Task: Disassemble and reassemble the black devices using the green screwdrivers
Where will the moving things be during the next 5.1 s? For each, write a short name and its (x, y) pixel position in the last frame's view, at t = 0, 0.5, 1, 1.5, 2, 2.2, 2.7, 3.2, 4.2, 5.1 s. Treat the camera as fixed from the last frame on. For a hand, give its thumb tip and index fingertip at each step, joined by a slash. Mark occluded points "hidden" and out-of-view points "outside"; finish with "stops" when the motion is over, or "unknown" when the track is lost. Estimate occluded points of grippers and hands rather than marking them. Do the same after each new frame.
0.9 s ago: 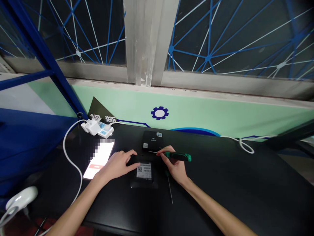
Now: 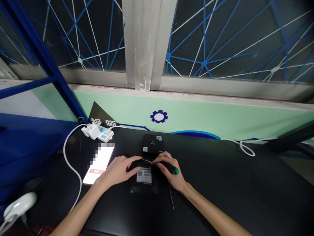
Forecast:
green and black screwdriver: (166, 167) (174, 163) (174, 163) (178, 164) (169, 160) (160, 158) (161, 157) (158, 155) stops
black device with white label: (144, 178) (143, 185) (140, 185) (141, 179) stops
left hand: (138, 166)/(142, 158) (138, 167)/(131, 169) (136, 166)/(139, 164) (135, 161)/(136, 161) stops
right hand: (158, 162)/(153, 164) (169, 156)/(163, 160) (169, 156)/(164, 161) (171, 156)/(167, 168) (158, 155)/(160, 166) (152, 156)/(158, 165) (149, 160)/(157, 161) (148, 167)/(151, 164) (164, 151)/(151, 154) (165, 145)/(154, 154)

